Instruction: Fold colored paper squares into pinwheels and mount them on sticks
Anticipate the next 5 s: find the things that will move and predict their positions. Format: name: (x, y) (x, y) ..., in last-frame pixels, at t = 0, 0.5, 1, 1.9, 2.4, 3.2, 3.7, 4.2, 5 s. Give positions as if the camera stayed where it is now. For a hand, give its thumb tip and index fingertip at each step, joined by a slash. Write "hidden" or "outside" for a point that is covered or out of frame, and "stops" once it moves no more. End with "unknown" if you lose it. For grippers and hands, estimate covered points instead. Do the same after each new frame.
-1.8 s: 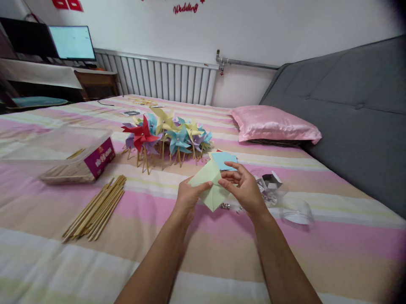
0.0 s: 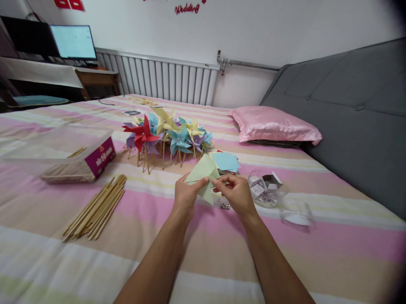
light green pinwheel paper: (206, 177) (207, 177) (206, 178) (217, 185) (216, 193) (207, 183) (203, 180) (204, 176) (209, 174)
left hand: (211, 177)/(204, 172) (214, 179)/(206, 173) (209, 177)/(204, 172) (215, 178)/(215, 184) (222, 188)/(218, 191) (207, 178)/(205, 178) (201, 175)/(200, 175) (206, 173)/(204, 174) (210, 175)/(209, 176)
right hand: (212, 180)/(216, 186) (212, 179)/(217, 187) (211, 177)/(223, 174) (223, 179)/(226, 169) (218, 186)/(221, 170) (238, 169)/(241, 162) (212, 192)/(203, 183) (211, 179)/(211, 183) (214, 177)/(217, 182)

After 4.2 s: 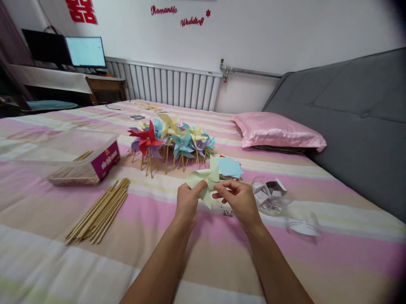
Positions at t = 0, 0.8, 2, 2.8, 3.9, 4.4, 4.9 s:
light green pinwheel paper: (208, 182) (212, 180) (220, 183) (220, 198) (203, 186) (204, 180) (207, 179)
left hand: (210, 179)/(208, 179) (214, 181)/(213, 182) (214, 180)/(216, 182) (223, 194)/(218, 196) (203, 180)/(200, 183) (205, 180)/(202, 185) (210, 181)/(208, 187)
right hand: (215, 184)/(214, 189) (217, 182)/(220, 188) (223, 180)/(230, 170) (218, 192)/(224, 174) (213, 204)/(201, 192) (207, 190)/(206, 193) (213, 184)/(213, 189)

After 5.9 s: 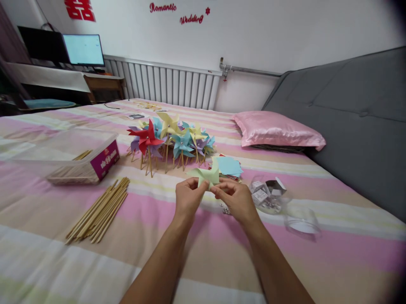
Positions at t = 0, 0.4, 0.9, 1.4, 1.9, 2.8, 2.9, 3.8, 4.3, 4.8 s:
small metal thumbtack: hidden hidden hidden hidden hidden (226, 177) (219, 181) hidden hidden hidden
left hand: (209, 181)/(209, 185) (203, 181)/(200, 187) (207, 180)/(203, 188) (207, 180)/(204, 186) (206, 180)/(204, 186) (207, 179)/(207, 184) (209, 180)/(208, 184) (218, 183)/(216, 191) (217, 183)/(208, 196) (218, 183)/(216, 189)
right hand: (212, 187)/(213, 190) (227, 201)/(225, 199) (227, 205)/(221, 205) (226, 202)/(220, 203) (226, 197)/(221, 196) (230, 177)/(231, 174) (223, 182)/(222, 182) (219, 185)/(218, 184) (218, 182)/(222, 184) (218, 183)/(214, 178)

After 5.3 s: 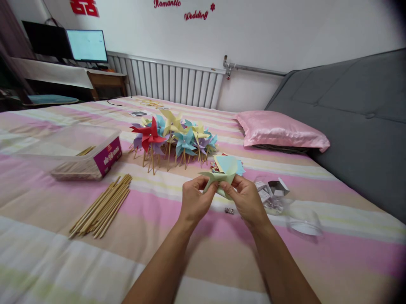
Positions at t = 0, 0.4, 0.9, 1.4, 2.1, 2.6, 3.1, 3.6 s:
light green pinwheel paper: (219, 180) (220, 180) (224, 180) (225, 181) (224, 179) (196, 216) (208, 226) (208, 229)
left hand: (219, 183)/(218, 187) (219, 183)/(218, 187) (224, 184)/(224, 188) (222, 187)/(220, 190) (194, 176)/(203, 178) (120, 188)/(126, 184) (82, 223)/(85, 221) (81, 226)/(84, 227)
right hand: (221, 181)/(217, 173) (221, 181)/(216, 174) (224, 181)/(221, 177) (222, 185)/(220, 180) (223, 182)/(224, 178) (194, 217)/(198, 215) (205, 231)/(211, 228) (207, 236)/(213, 233)

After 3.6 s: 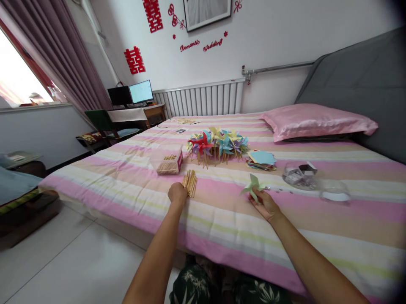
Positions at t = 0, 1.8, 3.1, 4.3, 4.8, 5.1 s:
light green pinwheel paper: (252, 187) hidden (254, 187) (256, 179) (239, 167) (239, 172)
thin wooden stick: hidden hidden hidden (229, 175) (232, 171) (237, 169)
left hand: (184, 189)/(184, 190) (182, 191)/(182, 188) (187, 185)/(186, 189) (228, 177)/(229, 180) (232, 174)/(233, 178) (238, 175)/(238, 180)

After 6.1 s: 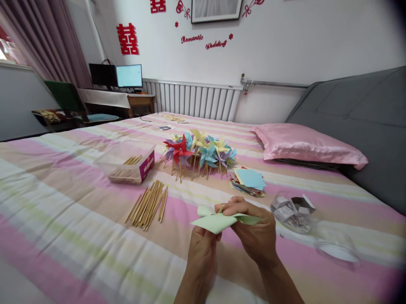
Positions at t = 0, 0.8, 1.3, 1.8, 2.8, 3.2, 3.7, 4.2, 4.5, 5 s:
light green pinwheel paper: (221, 220) (222, 220) (225, 219) (231, 213) (234, 198) (234, 199) (233, 199) (224, 195) (229, 198) (219, 194)
thin wooden stick: hidden hidden hidden hidden (229, 221) (229, 222) (229, 222) (220, 218) (223, 220) (216, 215)
left hand: (217, 221)/(217, 216) (214, 221)/(214, 212) (215, 220)/(216, 216) (215, 221)/(219, 218) (232, 227)/(236, 233) (231, 228)/(234, 234) (232, 228)/(234, 235) (225, 223)/(228, 229) (225, 224)/(228, 232) (219, 220)/(222, 227)
right hand: (222, 217)/(224, 215) (221, 218)/(223, 218) (224, 218)/(227, 218) (231, 212)/(233, 204) (235, 196)/(232, 194) (235, 197)/(232, 196) (235, 197)/(230, 195) (242, 191)/(239, 187) (252, 191)/(245, 174) (236, 199)/(227, 205)

